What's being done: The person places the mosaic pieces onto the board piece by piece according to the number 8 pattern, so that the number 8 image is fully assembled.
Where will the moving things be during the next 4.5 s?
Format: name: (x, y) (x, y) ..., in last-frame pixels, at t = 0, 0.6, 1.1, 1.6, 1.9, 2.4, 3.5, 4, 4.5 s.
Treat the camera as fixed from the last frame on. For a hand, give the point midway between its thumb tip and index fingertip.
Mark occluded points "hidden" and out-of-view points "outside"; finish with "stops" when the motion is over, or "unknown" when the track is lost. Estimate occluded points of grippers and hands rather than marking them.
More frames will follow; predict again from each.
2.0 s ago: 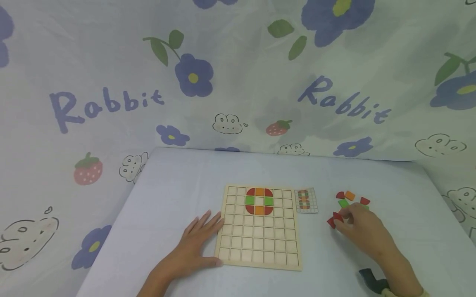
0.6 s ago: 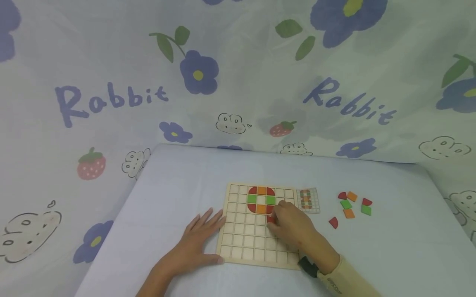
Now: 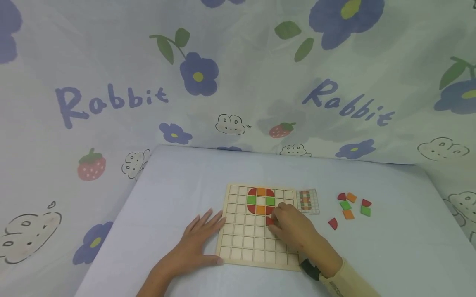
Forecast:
right hand: (264, 227) (266, 226) (298, 220) (340, 216) (344, 218) (344, 217) (344, 220) stops

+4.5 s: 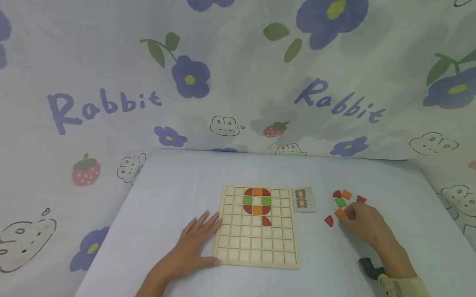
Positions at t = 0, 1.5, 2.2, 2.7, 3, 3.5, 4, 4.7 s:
orange square mosaic piece: (341, 214) (270, 216) (258, 220) stops
right hand: (338, 218) (266, 221) (255, 224) (254, 225) (253, 223) (253, 223) (256, 222) (297, 224)

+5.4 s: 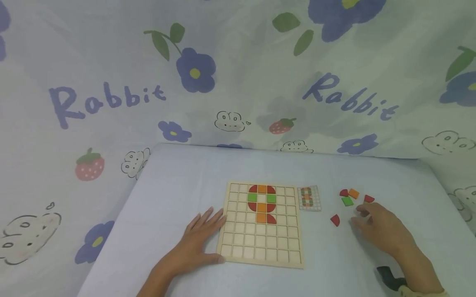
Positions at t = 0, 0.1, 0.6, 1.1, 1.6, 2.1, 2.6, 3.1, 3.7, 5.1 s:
red quarter-circle mosaic piece: (335, 220) (335, 220) (335, 220) (335, 218) (330, 216) (333, 217) (334, 215) (332, 213) (332, 213) (328, 212)
right hand: (349, 218) (356, 215) (348, 212) (328, 223) (324, 223) (328, 218) (329, 217) (330, 218) (330, 217) (325, 217)

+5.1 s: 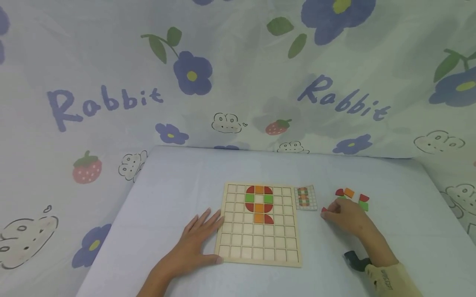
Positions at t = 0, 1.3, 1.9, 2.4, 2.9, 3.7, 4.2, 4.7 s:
red quarter-circle mosaic piece: (324, 211) (271, 213) (249, 217) stops
right hand: (321, 216) (266, 216) (247, 219) (240, 216) (240, 218) (278, 217) (332, 202) (343, 206)

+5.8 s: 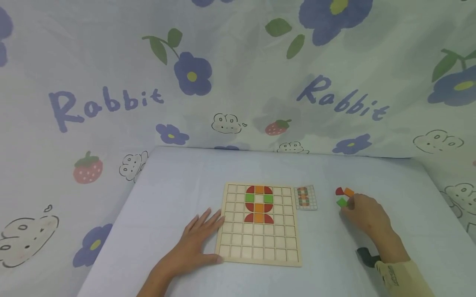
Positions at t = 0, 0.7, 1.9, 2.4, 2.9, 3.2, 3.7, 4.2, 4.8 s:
green square mosaic piece: (342, 202) (335, 211) (271, 229) stops
right hand: (343, 209) (333, 216) (268, 233) (266, 232) (266, 232) (267, 231) (276, 232) (310, 218) (366, 202)

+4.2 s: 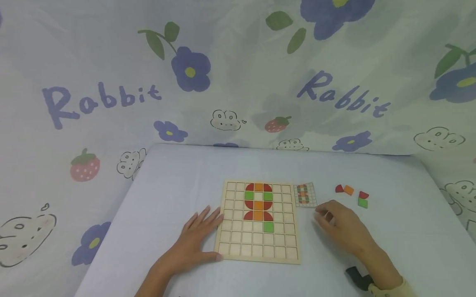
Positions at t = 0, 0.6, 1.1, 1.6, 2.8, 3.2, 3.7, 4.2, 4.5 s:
red quarter-circle mosaic piece: (363, 195) (363, 195) (362, 193) (356, 186) (358, 194) (339, 203) (313, 222) (283, 238) (272, 238)
right hand: (310, 216) (366, 200) (363, 200) (361, 196) (360, 197) (339, 205) (310, 225) (280, 240) (269, 240)

